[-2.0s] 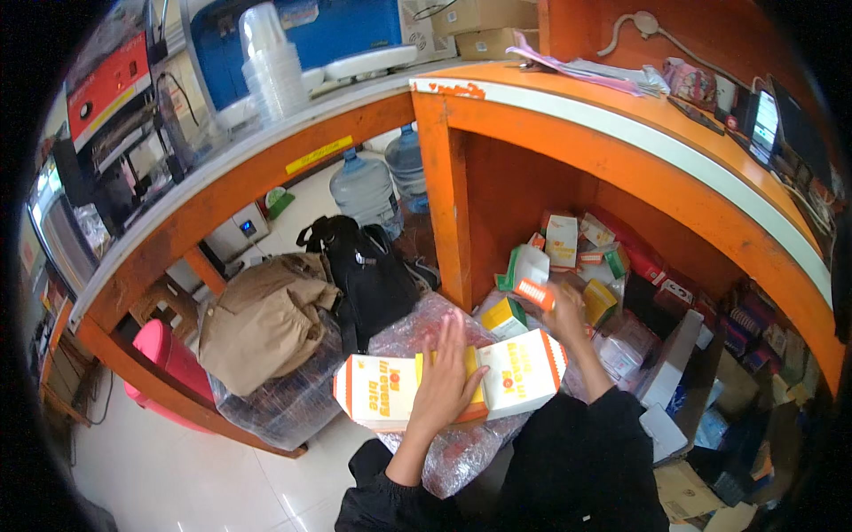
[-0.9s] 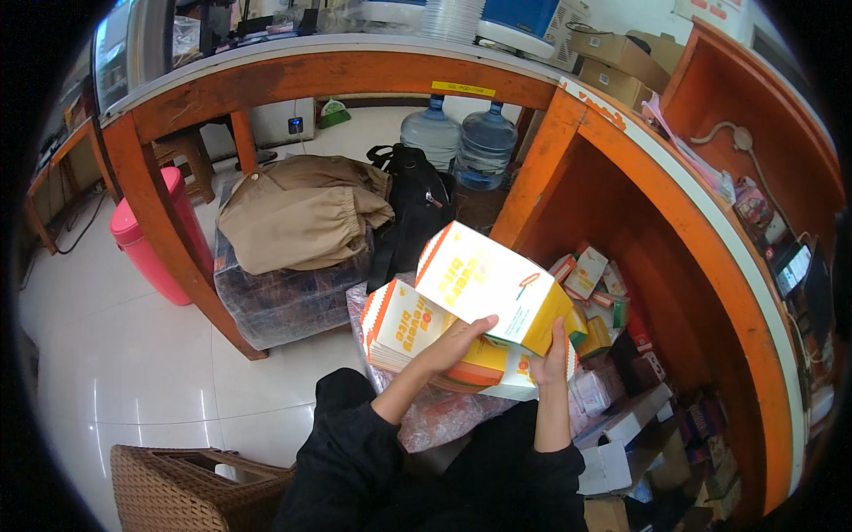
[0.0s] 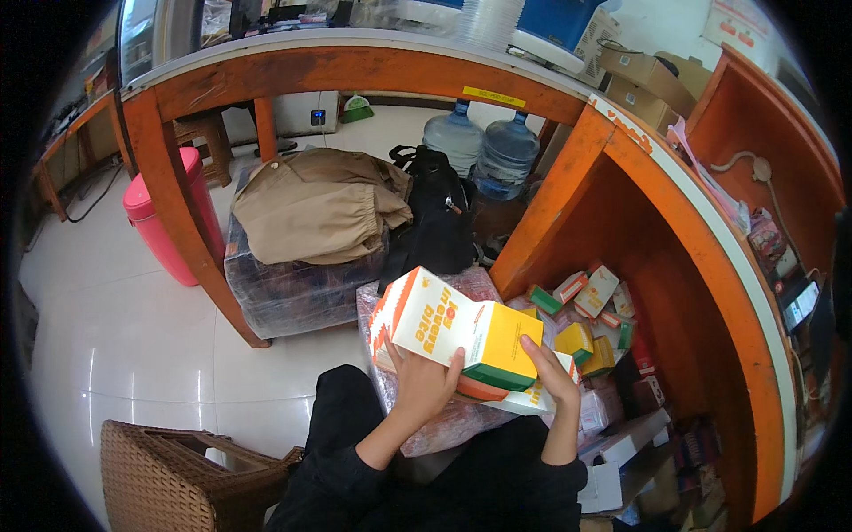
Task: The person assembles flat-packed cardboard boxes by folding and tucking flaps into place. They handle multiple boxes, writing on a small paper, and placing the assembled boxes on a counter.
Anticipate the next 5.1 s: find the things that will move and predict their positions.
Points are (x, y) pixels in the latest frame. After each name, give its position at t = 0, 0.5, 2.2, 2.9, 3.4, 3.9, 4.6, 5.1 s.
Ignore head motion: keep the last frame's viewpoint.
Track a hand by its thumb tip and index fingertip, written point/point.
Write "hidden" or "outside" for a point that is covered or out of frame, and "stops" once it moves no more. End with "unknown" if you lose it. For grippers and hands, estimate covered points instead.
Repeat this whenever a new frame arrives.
stack of nested printed cardboard food boxes: (473, 379) (464, 384) (477, 360) (495, 357) (468, 365) (467, 372) (463, 374) (468, 357)
white and yellow cardboard food box: (486, 339) (478, 351) (480, 354) (501, 347) hidden hidden hidden hidden
white and yellow cardboard food box: (530, 317) (530, 317) (519, 330) (550, 356) (528, 352) (511, 345) (480, 347) (469, 350)
left hand: (460, 356)/(444, 330) (413, 301)/(415, 265) (498, 354)/(523, 333) (501, 353)/(508, 274) (470, 305)/(492, 309) (469, 289)/(494, 297) (522, 354)/(522, 318) (508, 358)/(509, 322)
right hand: (522, 338)/(513, 334) (493, 346)/(512, 343) (539, 320)/(537, 321) (550, 390)/(549, 375) (610, 320)/(629, 303) (549, 361)/(562, 346) (515, 375)/(539, 361) (516, 338)/(522, 335)

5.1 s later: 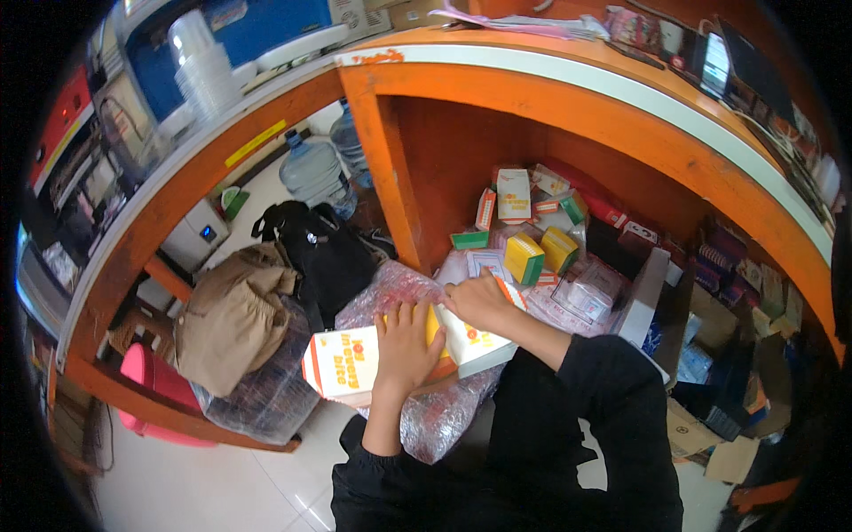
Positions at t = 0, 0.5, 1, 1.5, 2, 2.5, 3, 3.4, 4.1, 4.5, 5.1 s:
stack of nested printed cardboard food boxes: (415, 351) (419, 345) (414, 346) (412, 359) (421, 376) (427, 375) (419, 350) (420, 345) (420, 373) (412, 359) (414, 379)
white and yellow cardboard food box: (524, 259) (523, 253) (513, 187) (408, 294) (400, 338) (409, 345) (419, 340) (424, 333) hidden hidden hidden
white and yellow cardboard food box: (559, 249) (559, 249) (559, 249) (559, 249) (559, 249) (559, 249) (559, 249) (556, 263) (430, 312) (442, 280) (420, 337)
left hand: (445, 330)/(424, 298) (444, 328)/(432, 302) (428, 323)/(437, 296) (403, 303)/(395, 295) (377, 354)/(366, 345) (366, 351)/(351, 322) (449, 303)/(435, 276) (438, 309)/(440, 291) (374, 305)/(403, 297) (441, 304)/(443, 289) (336, 289)/(339, 263)
right hand: (447, 303)/(454, 295) (484, 267)/(504, 245) (561, 236)/(537, 218) (484, 292)/(459, 293) (451, 314)/(446, 291) (428, 335)/(439, 303) (445, 337)/(445, 313) (554, 255)/(569, 237) (494, 320)/(477, 299) (459, 304)/(450, 277) (462, 332)/(464, 318)

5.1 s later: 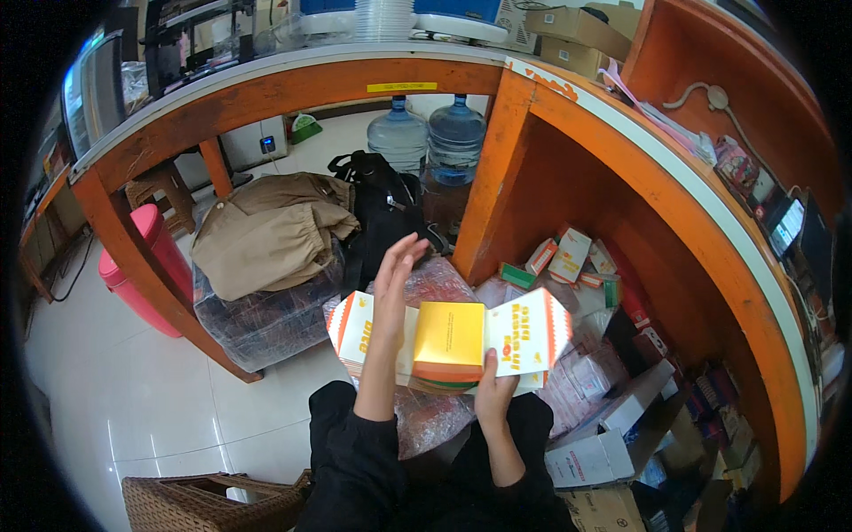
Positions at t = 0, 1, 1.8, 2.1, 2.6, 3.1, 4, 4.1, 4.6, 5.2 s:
stack of nested printed cardboard food boxes: (439, 375) (431, 351) (457, 345) (449, 345) (439, 367) (438, 378) (448, 344) stops
white and yellow cardboard food box: (531, 265) (531, 265) (530, 261) (544, 291) (492, 302) (436, 336) (452, 329) stops
left hand: (413, 259)/(421, 237) (477, 334)/(471, 307) (485, 335)/(479, 307) (452, 308)/(485, 312) (467, 303)/(458, 287) (356, 311)/(332, 273) (503, 342)/(496, 308) (503, 345)/(497, 312) stops
right hand: (489, 353)/(495, 341) (488, 327)/(496, 314) (518, 280)/(524, 268) (542, 353)/(548, 315) (551, 321)/(538, 307) (466, 318)/(490, 317) (569, 270)/(565, 270) (576, 267)/(580, 269) (559, 264)/(564, 264) (564, 263)/(567, 259)

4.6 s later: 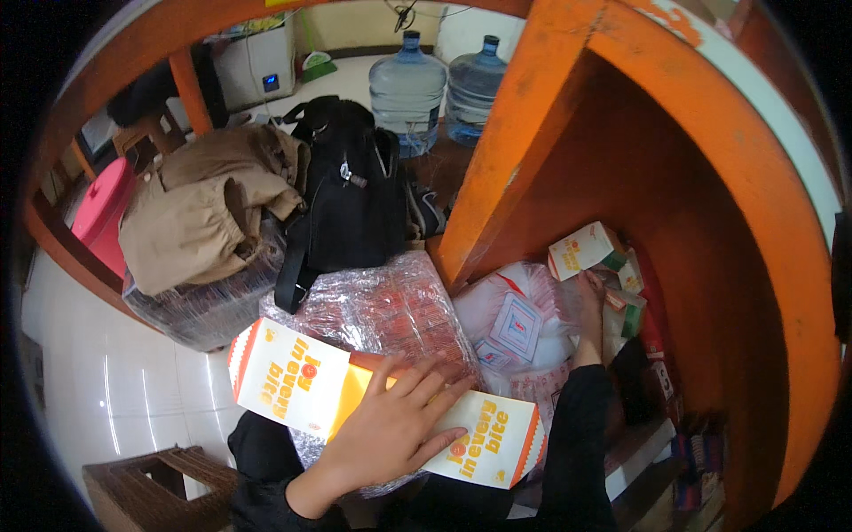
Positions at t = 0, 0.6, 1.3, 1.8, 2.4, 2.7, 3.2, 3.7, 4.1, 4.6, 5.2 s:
stack of nested printed cardboard food boxes: (386, 406) (383, 406) (384, 403) (378, 426) (356, 441) (373, 427) (387, 395) (388, 409) (386, 403) (397, 404) (376, 443)
white and yellow cardboard food box: (386, 402) (380, 404) (389, 388) (336, 517) hidden hidden hidden hidden hidden hidden hidden
white and yellow cardboard food box: (586, 251) (602, 257) (592, 275) (597, 354) (407, 407) (395, 395) (393, 385) (390, 405) (386, 400) (398, 402) hidden
white and yellow cardboard food box: (626, 313) (626, 313) (626, 313) (626, 313) (626, 313) (626, 313) (626, 313) (626, 313) (626, 313) (619, 324) (351, 436)
left hand: (464, 430)/(466, 380) (462, 433)/(466, 380) (461, 435)/(465, 385) (411, 398)/(428, 323) (393, 360)/(386, 300) (426, 384)/(434, 342) (435, 382)/(417, 345) (430, 401)/(447, 364) (427, 432)/(445, 390) (433, 422)/(442, 378) (375, 419)/(373, 397)
right hand: (579, 271)/(584, 271) (586, 272)/(589, 266) (593, 292)/(609, 266) (616, 368)/(622, 319) (458, 436)/(478, 421) (454, 424)/(488, 408) (458, 362)/(465, 351) (566, 325)/(586, 314) (612, 337)/(640, 332) (627, 315)/(639, 320) (404, 506)/(507, 368)

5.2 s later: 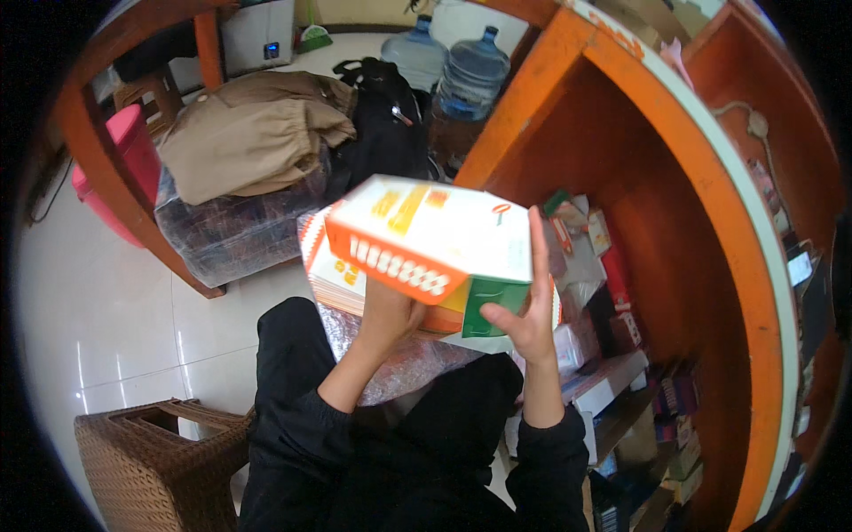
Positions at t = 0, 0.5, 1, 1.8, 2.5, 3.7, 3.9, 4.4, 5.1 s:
stack of nested printed cardboard food boxes: (426, 306) (397, 315) (398, 304) (415, 313) (421, 304) (432, 285) (431, 283) (437, 271) (417, 284)
white and yellow cardboard food box: (439, 253) (410, 251) (413, 240) (421, 264) (426, 269) (424, 292) (422, 290) (433, 274) (419, 280)
white and yellow cardboard food box: (562, 215) (562, 215) (562, 215) (562, 215) (562, 215) (562, 215) (562, 215) (544, 253) (545, 233)
left hand: (427, 283)/(427, 261) (385, 274)/(408, 263) (411, 224)/(412, 213) (355, 230)/(293, 189) (391, 234)/(399, 188) (464, 305)/(461, 268) (458, 304)/(456, 266) (486, 289)/(474, 218) (469, 274)/(466, 272)
right hand: (482, 308)/(535, 211) (457, 307)/(478, 212) (454, 299)/(467, 206) (438, 305)/(422, 231) (411, 308)/(418, 235) (532, 261)/(560, 250) (536, 254)/(562, 243) (554, 256)/(571, 236) (522, 246)/(585, 168)

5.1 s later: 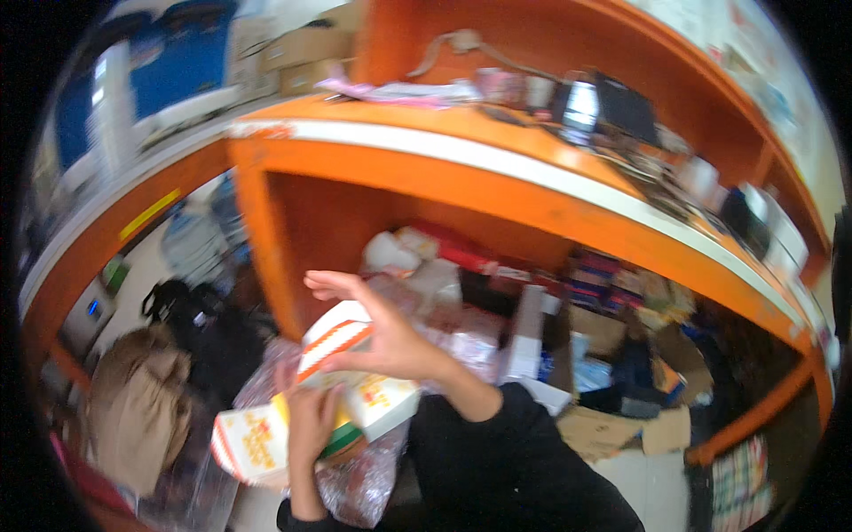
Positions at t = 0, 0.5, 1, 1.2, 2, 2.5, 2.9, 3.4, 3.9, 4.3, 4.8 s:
stack of nested printed cardboard food boxes: (317, 428) (313, 422) (312, 436) (317, 436) (316, 418) (317, 425) (320, 412) (315, 409) (314, 406) (309, 414) (314, 434)
white and yellow cardboard food box: (335, 343) (305, 357) (297, 376) (304, 394) (313, 409) (316, 418) (318, 410) (308, 399) (314, 407) (306, 409) hidden
white and yellow cardboard food box: (390, 253) (390, 253) (390, 253) (390, 253) (390, 253) (390, 253) (390, 253) (398, 258) (379, 276) (329, 352) (299, 357)
left hand: (338, 391)/(338, 391) (275, 367)/(272, 343) (238, 372)/(238, 346) (269, 369)/(265, 352) (327, 388)/(307, 369) (330, 388)/(309, 370) (340, 394)/(320, 381) (347, 397)/(324, 384) (362, 382)/(299, 340) (369, 405)/(359, 364) (313, 377)/(293, 362)
right hand: (325, 373)/(317, 277) (339, 375)/(328, 350) (325, 385)/(326, 380) (333, 394)/(333, 381) (342, 375)/(345, 367) (343, 374)/(339, 366) (412, 297)/(409, 280) (419, 291)/(416, 284) (408, 272)/(395, 262) (360, 390)/(323, 349) (369, 341)/(353, 344)

